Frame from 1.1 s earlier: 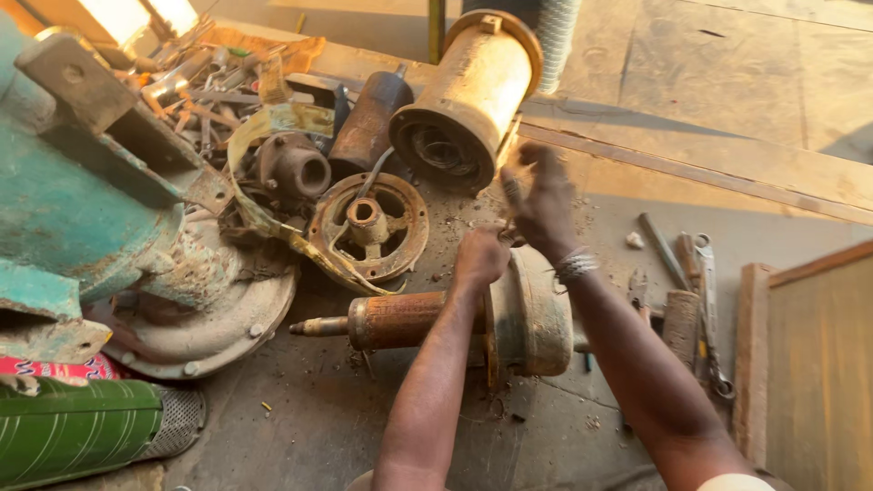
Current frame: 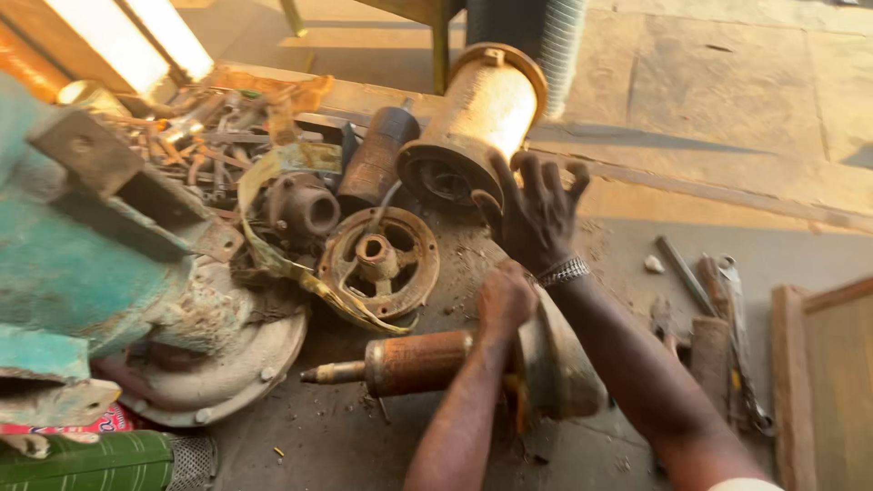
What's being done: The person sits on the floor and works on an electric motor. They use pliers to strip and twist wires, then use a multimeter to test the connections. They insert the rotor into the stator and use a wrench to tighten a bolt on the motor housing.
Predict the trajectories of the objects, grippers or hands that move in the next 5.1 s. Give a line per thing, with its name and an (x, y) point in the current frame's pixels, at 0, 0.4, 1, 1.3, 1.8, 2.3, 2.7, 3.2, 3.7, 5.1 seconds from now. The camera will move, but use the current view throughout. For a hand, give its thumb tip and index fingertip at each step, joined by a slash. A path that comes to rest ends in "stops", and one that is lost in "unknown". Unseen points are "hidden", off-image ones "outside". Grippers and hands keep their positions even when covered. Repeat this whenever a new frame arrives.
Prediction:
steel ring wrench: (539, 251) (544, 250) (526, 204) (524, 226) (521, 257) (526, 245) (514, 240) (462, 255) (489, 254) hidden
left hand: (522, 278)/(519, 271) (536, 278)/(530, 286) (522, 282)/(511, 277) (524, 286)/(517, 284) (518, 287)/(521, 282) (523, 290)/(517, 267) (497, 295)/(483, 258) (476, 286)/(449, 252) (484, 296)/(461, 249) (492, 293)/(474, 281)
right hand: (483, 186)/(513, 146) (511, 227)/(544, 191) (500, 206)/(520, 165) (509, 225)/(534, 181) (477, 195)/(496, 145) (476, 161)/(499, 133) (462, 156)/(479, 152) (404, 186)/(408, 150) (410, 183)/(425, 170) (443, 213)/(446, 216)

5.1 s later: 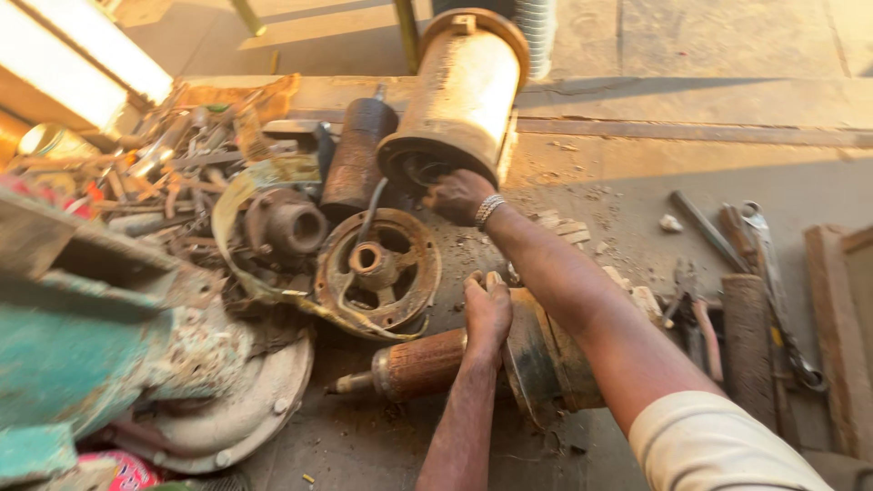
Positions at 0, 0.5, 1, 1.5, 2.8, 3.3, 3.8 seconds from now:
steel ring wrench: hidden (521, 238) (540, 214) (563, 250) (587, 232) (576, 208) (544, 213)
rusty rotor shaft with round end housing: (491, 357) (502, 358) (505, 358) stops
left hand: (499, 282)/(478, 271) (540, 321)/(505, 298) (560, 347)/(527, 311) (565, 338)/(526, 301) (566, 337)/(544, 313) (570, 342)/(533, 310) (569, 347)/(534, 315)
right hand: (435, 202)/(439, 205) (475, 165)/(470, 142) (548, 109)/(540, 135) (568, 192)/(564, 224) (559, 200)/(552, 195) (553, 208)/(559, 209) (536, 212)/(541, 220)

